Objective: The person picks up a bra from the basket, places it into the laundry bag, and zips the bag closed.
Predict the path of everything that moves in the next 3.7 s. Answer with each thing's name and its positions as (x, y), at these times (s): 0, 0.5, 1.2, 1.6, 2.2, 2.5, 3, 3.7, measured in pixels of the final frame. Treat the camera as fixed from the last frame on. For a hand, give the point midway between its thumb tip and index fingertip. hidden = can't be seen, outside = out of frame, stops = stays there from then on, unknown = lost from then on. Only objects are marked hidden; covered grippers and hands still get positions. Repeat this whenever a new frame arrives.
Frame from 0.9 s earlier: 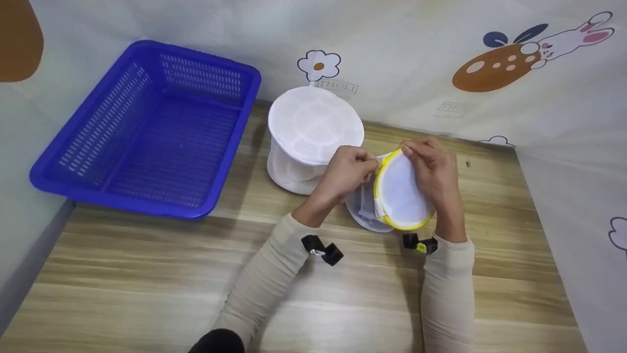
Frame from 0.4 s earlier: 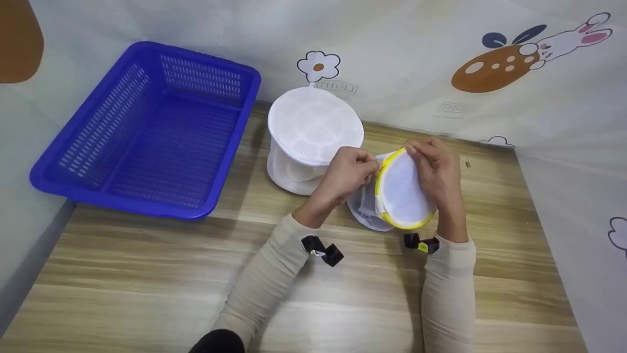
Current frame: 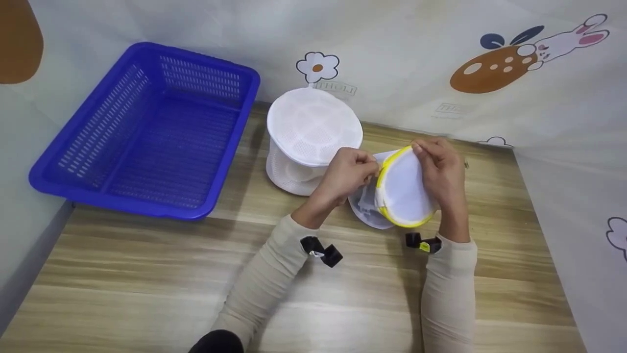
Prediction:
mesh laundry bag with yellow zipper: (398, 188) (398, 187) (403, 184) (404, 184) (405, 184) (405, 184) (401, 185) (403, 169)
right hand: (412, 147) (413, 146) (422, 144) (425, 144) (429, 143) (428, 143) (424, 149) (435, 141)

